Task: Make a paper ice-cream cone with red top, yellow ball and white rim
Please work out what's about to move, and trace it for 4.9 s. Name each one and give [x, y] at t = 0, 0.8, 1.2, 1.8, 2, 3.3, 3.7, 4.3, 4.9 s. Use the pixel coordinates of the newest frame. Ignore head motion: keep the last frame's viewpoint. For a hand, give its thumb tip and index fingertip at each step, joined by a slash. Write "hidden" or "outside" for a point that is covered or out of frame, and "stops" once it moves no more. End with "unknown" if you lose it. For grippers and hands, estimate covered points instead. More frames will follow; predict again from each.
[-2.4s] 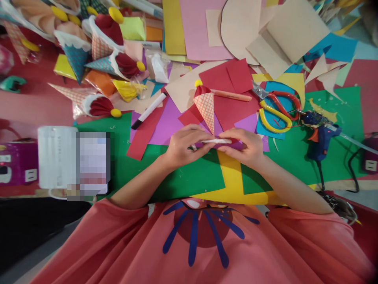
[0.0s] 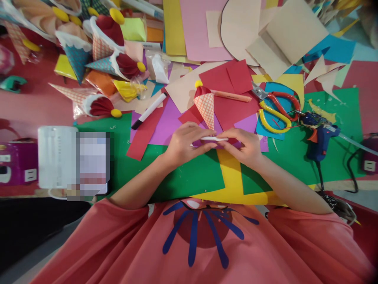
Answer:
white clay strip: [214, 139] [213, 134] [212, 132] [223, 125] [228, 123] [237, 123] [295, 113] [243, 119] [238, 129]
orange checkered paper cone with red top and yellow ball: [204, 105] [204, 105] [204, 105] [204, 105] [204, 105] [204, 105] [204, 105] [214, 114] [215, 124]
left hand: [218, 146]/[214, 135] [216, 140]/[216, 130] [214, 137]/[214, 129] [210, 131]/[205, 116] [211, 128]/[206, 117] unknown
right hand: [220, 142]/[215, 139] [218, 138]/[217, 134] [219, 135]/[219, 131] [234, 119]/[229, 119] [229, 124]/[230, 119] [252, 109]/[245, 118] [325, 79]/[290, 95] [235, 123]/[236, 126] [227, 131]/[227, 131]

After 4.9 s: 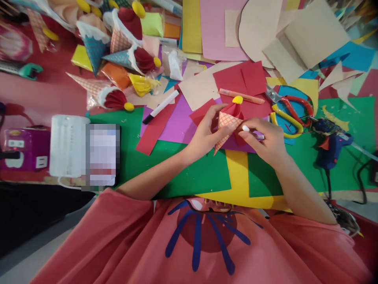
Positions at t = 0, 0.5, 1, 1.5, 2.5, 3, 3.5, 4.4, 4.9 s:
white clay strip: [250, 131] [252, 130] [251, 130] [252, 130] [244, 136] [237, 135] stops
orange checkered paper cone with red top and yellow ball: [228, 124] [223, 126] [220, 128] [222, 133] [224, 135] [220, 134] [220, 134] [223, 138] [225, 136]
left hand: [234, 124]/[230, 107] [226, 115]/[225, 112] [226, 120]/[222, 115] [227, 125]/[223, 114] [231, 129]/[225, 121] [224, 120]/[221, 119] [223, 120]/[220, 118] [225, 119]/[231, 123] [228, 115]/[239, 122]
right hand: [239, 132]/[239, 132] [242, 132]/[240, 128] [247, 136]/[245, 137] [243, 132]/[241, 124] [232, 136]/[231, 134] [232, 137]/[236, 130] [234, 135]/[236, 134] [233, 138]/[233, 136] [234, 136]/[236, 132]

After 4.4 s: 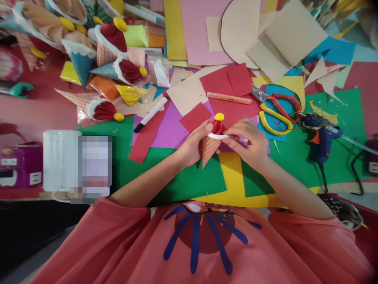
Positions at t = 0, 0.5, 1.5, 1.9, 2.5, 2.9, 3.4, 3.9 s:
white clay strip: [224, 137] [224, 135] [217, 133] [217, 132] [217, 130] [218, 131] [217, 129] [215, 130]
left hand: [213, 122]/[221, 125] [215, 118]/[228, 124] [208, 113]/[229, 122] [206, 111]/[228, 125] [204, 108]/[223, 126] [206, 112]/[228, 124] [208, 116]/[224, 127] [209, 123]/[220, 131]
right hand: [222, 140]/[222, 137] [223, 138]/[224, 133] [225, 137]/[224, 135] [224, 139]/[224, 132] [227, 136]/[226, 134] stops

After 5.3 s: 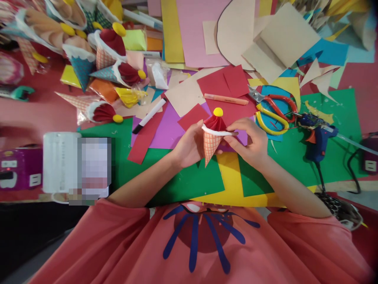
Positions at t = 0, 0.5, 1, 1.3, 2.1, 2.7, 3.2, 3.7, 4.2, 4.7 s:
white clay strip: [217, 133] [215, 139] [214, 150] [215, 158] [215, 121] [213, 131] stops
orange checkered paper cone with red top and yellow ball: [213, 137] [212, 137] [215, 137] [217, 142] [218, 130] [215, 128] stops
left hand: [205, 116]/[223, 126] [201, 115]/[227, 123] [203, 137]/[213, 121] [208, 150]/[215, 123] [214, 139]/[215, 119] [215, 133]/[214, 130] stops
right hand: [224, 137]/[225, 131] [223, 139]/[228, 135] [231, 133]/[229, 123] [234, 136]/[229, 126] [230, 126]/[228, 117] [220, 132]/[222, 132] [220, 133]/[218, 134] stops

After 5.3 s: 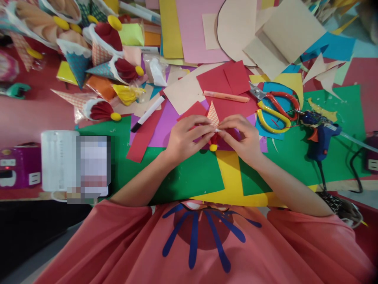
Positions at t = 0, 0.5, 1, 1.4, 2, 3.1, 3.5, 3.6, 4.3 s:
orange checkered paper cone with red top and yellow ball: [213, 125] [212, 123] [211, 125] [211, 123] [216, 122] [218, 134] [215, 134] stops
left hand: [213, 133]/[216, 130] [216, 133]/[214, 130] [216, 133]/[216, 125] [213, 130]/[215, 120] [187, 106]/[204, 103] [215, 133]/[212, 127] [210, 128]/[210, 123] stops
right hand: [218, 131]/[217, 132] [217, 131]/[216, 132] [221, 127]/[219, 128] [228, 127]/[223, 120] [214, 142]/[218, 125] [208, 146]/[208, 135] stops

